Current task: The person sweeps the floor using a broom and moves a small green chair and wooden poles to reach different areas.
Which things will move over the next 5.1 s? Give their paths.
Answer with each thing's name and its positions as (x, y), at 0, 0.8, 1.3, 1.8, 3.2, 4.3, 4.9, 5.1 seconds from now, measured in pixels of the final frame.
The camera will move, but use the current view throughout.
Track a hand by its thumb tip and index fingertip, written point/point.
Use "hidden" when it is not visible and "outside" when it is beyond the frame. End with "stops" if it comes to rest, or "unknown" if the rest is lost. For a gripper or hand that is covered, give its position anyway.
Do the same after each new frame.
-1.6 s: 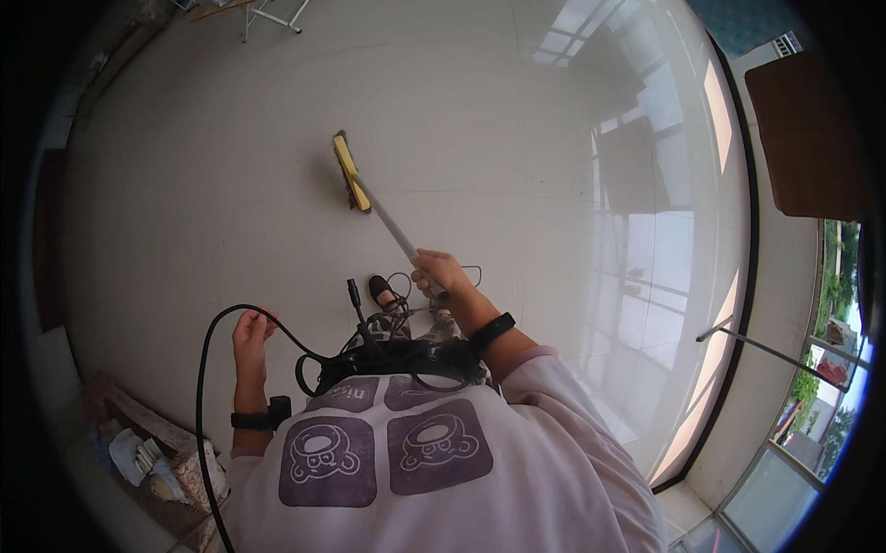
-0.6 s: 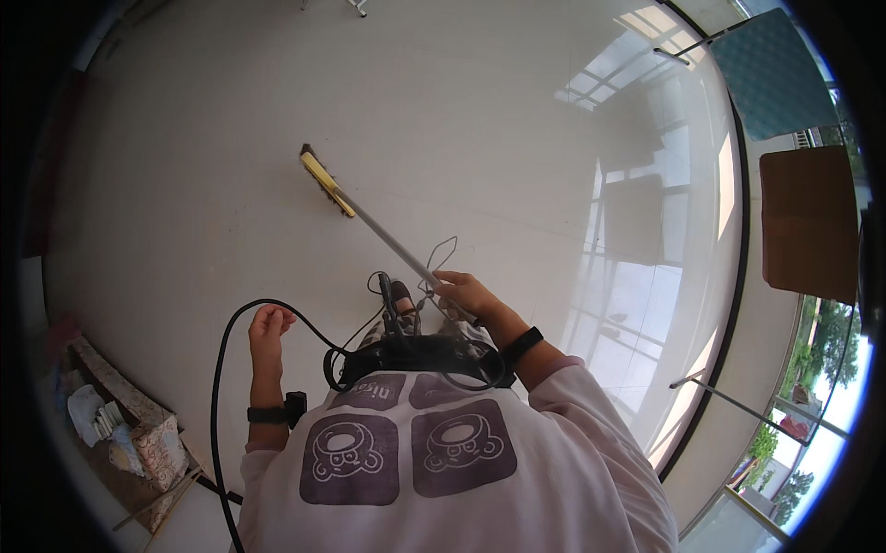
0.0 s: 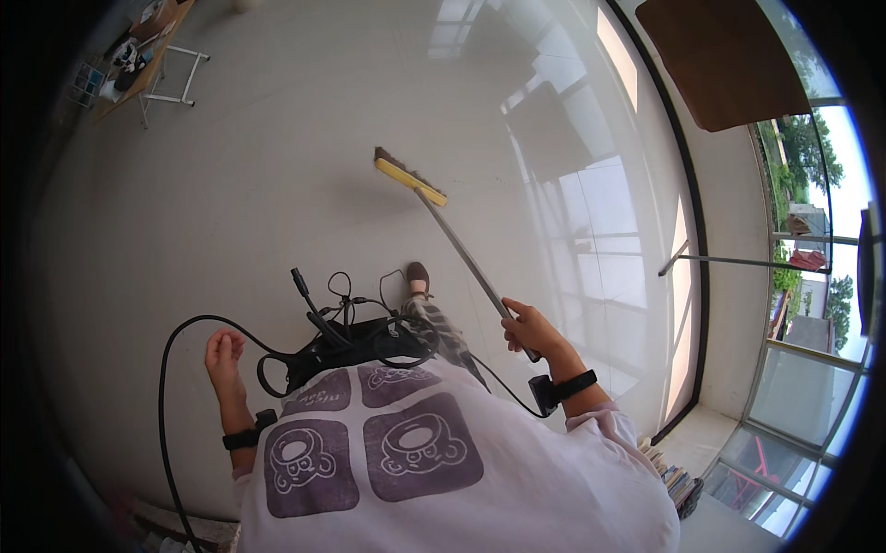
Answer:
yellow broom with metal handle: (443, 225) (540, 279) (361, 241) (489, 213) (402, 226) (361, 208) (542, 169) (530, 169)
left hand: (227, 333)/(232, 328) (236, 337)/(239, 330) (236, 343)/(240, 338) (246, 350)/(251, 347) (262, 371)/(267, 365) (230, 344)/(235, 338) (235, 294)/(241, 290) (234, 307)/(239, 303)
right hand: (505, 328)/(502, 306) (523, 341)/(526, 339) (424, 328)/(423, 306) (514, 277)/(516, 263) (462, 262)/(460, 256) (455, 272)/(456, 256) (559, 206)/(562, 208) (531, 196)/(534, 199)

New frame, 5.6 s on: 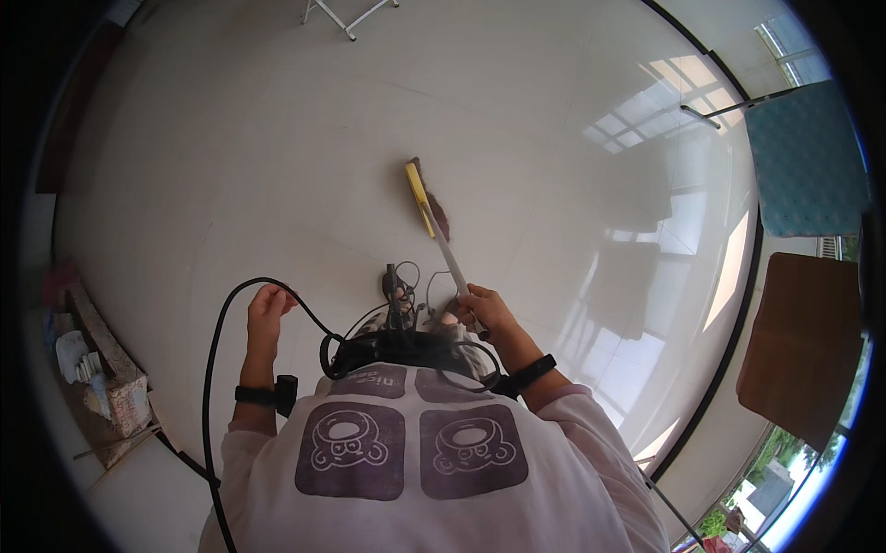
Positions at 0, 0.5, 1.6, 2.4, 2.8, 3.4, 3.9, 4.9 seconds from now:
yellow broom with metal handle: (439, 236) (414, 183) (593, 247) (445, 162) (411, 183) (409, 124) (457, 117) (459, 60)
left hand: (283, 291)/(290, 287) (266, 282)/(273, 278) (273, 257)/(279, 254) (271, 281)/(278, 277) (271, 292)/(277, 287) (263, 258)/(273, 256) (276, 240)/(281, 236) (297, 163)/(305, 162)
right hand: (462, 300)/(461, 291) (490, 293)/(491, 270) (579, 284)/(582, 285) (542, 235)/(533, 226) (449, 214)/(450, 214) (494, 168)/(487, 168) (491, 138)/(495, 138) (522, 78)/(525, 79)

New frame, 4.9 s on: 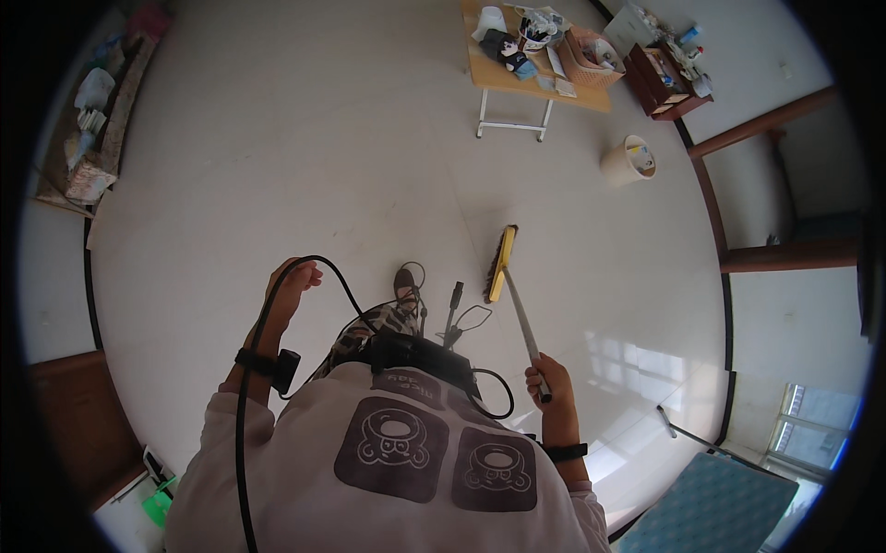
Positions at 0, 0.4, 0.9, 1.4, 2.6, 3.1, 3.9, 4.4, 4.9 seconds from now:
yellow broom with metal handle: (514, 292) (465, 218) (492, 158) (583, 164) (474, 155) (463, 119) (419, 158) (413, 239) (431, 153)
left hand: (307, 266)/(314, 268) (316, 241)/(322, 240) (323, 214)/(329, 216) (348, 225)/(353, 224) (321, 281)/(324, 277) (344, 203)/(346, 196) (399, 253)/(400, 250) (409, 315)/(406, 311) (493, 294)/(487, 293)
right hand: (536, 359)/(537, 361) (482, 260)/(485, 262) (541, 232)/(535, 228) (600, 196)/(601, 197) (522, 171)/(523, 174) (538, 166)/(529, 163) (586, 171)/(579, 165) (519, 167)/(520, 158) (483, 83)/(481, 82)

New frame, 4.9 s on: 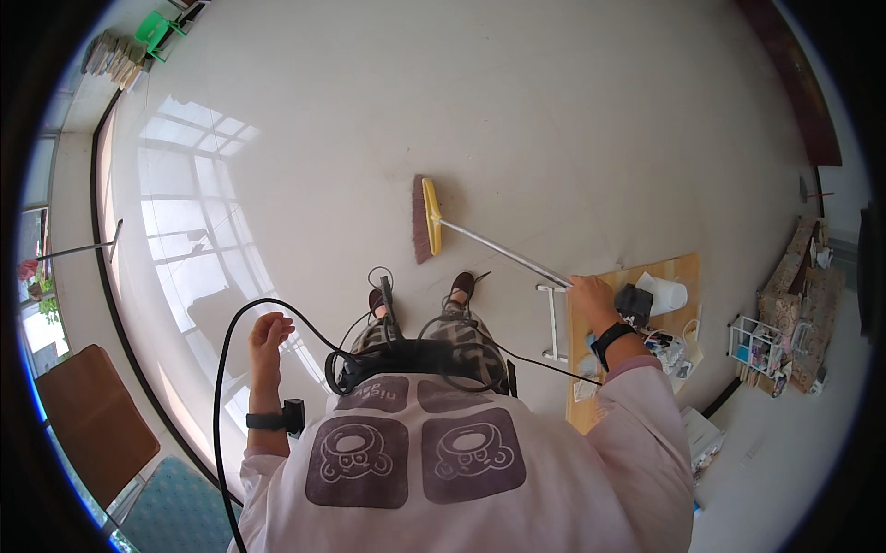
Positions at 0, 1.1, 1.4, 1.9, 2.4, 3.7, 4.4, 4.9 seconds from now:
yellow broom with metal handle: (472, 235) (439, 196) (399, 202) (586, 142) (587, 142) (620, 92) (475, 96) (390, 131)
left hand: (281, 322)/(285, 317) (292, 324)/(298, 318) (290, 306)/(296, 300) (293, 301)/(299, 296) (304, 281)/(310, 277) (295, 258)/(301, 253) (296, 247)/(300, 242) (295, 256)/(300, 250)
right hand: (570, 288)/(573, 285) (561, 260)/(563, 251) (509, 236)/(509, 228) (646, 214)/(649, 213) (675, 255)/(678, 251) (700, 176)/(703, 179) (618, 150)/(615, 144) (517, 134)/(518, 131)

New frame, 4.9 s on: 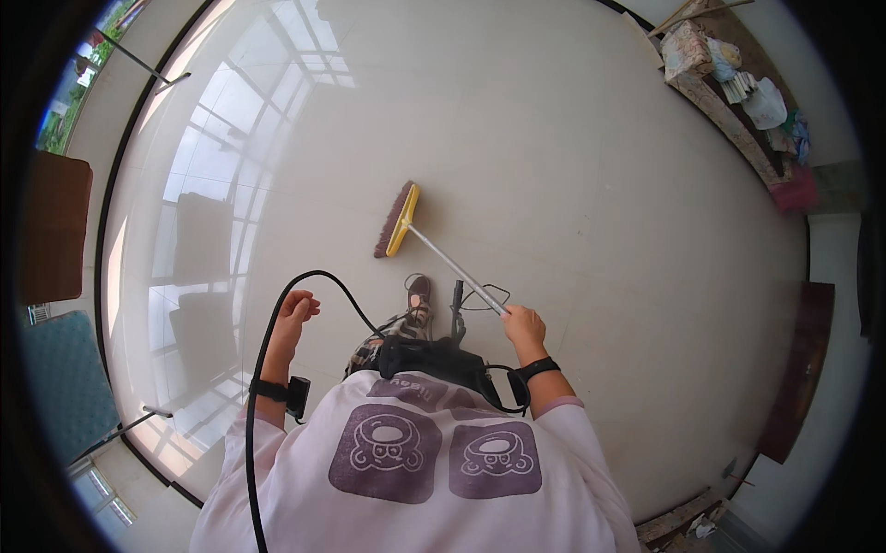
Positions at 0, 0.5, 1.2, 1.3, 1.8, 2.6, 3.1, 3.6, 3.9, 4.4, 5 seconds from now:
yellow broom with metal handle: (432, 246) (601, 334) (563, 304) (541, 286) (458, 241) (643, 331) (541, 234) (533, 228) (636, 286) (627, 266) (518, 179)
left hand: (306, 298)/(312, 296) (316, 283)/(321, 282) (330, 284)/(336, 281) (325, 285)/(330, 282) (297, 284)/(302, 281) (355, 236)/(360, 235) (367, 209)/(372, 210) (370, 183)/(376, 184) (388, 174)/(392, 176) (429, 161)/(433, 164) (417, 145)/(420, 147)
right hand: (511, 320)/(514, 316) (609, 413)/(608, 417) (601, 420)/(603, 421) (594, 401)/(596, 398) (530, 322)/(532, 319) (627, 421)/(625, 425) (582, 351)/(583, 348) (588, 313)/(590, 315) (645, 360)/(646, 365) (634, 385)/(635, 386) (570, 255)/(571, 256)

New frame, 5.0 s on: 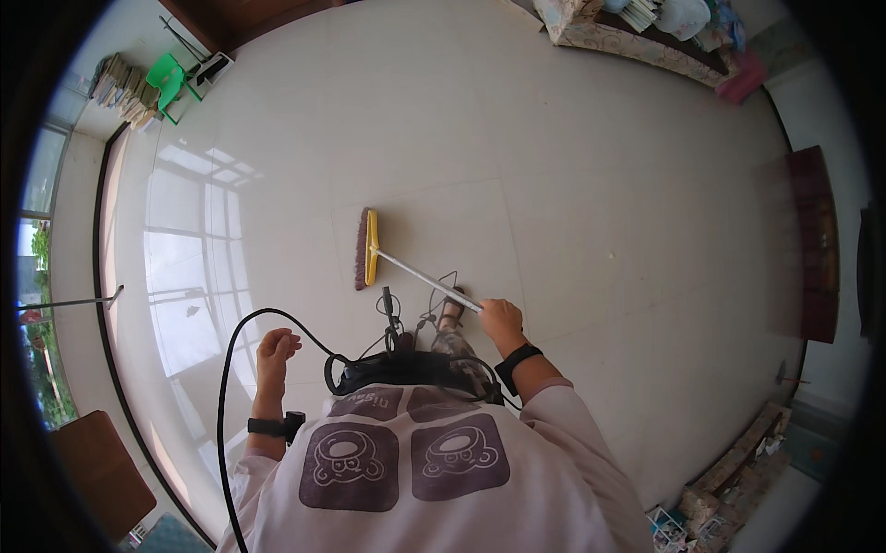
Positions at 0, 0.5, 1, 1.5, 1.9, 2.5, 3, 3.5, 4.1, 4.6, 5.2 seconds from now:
yellow broom with metal handle: (404, 267) (594, 254) (608, 248) (467, 211) (498, 209) (598, 213) (456, 157) (552, 173) (632, 188) (518, 111) (601, 154)
left hand: (286, 337)/(290, 333) (304, 312)/(309, 308) (320, 278)/(326, 274) (333, 231)/(339, 229) (319, 211)/(325, 211) (345, 193)/(350, 193) (327, 191)/(332, 189) (349, 159)/(353, 161) (403, 107)/(406, 110) (417, 84)/(418, 89) (436, 65)/(437, 70)
right hand: (486, 313)/(489, 311) (637, 325)/(639, 328) (636, 350)/(638, 349) (561, 296)/(564, 292) (579, 284)/(580, 284) (642, 322)/(645, 324) (547, 226)/(550, 226) (620, 243)/(623, 249) (663, 281)/(664, 286) (579, 181)/(581, 185) (646, 219)/(648, 225)

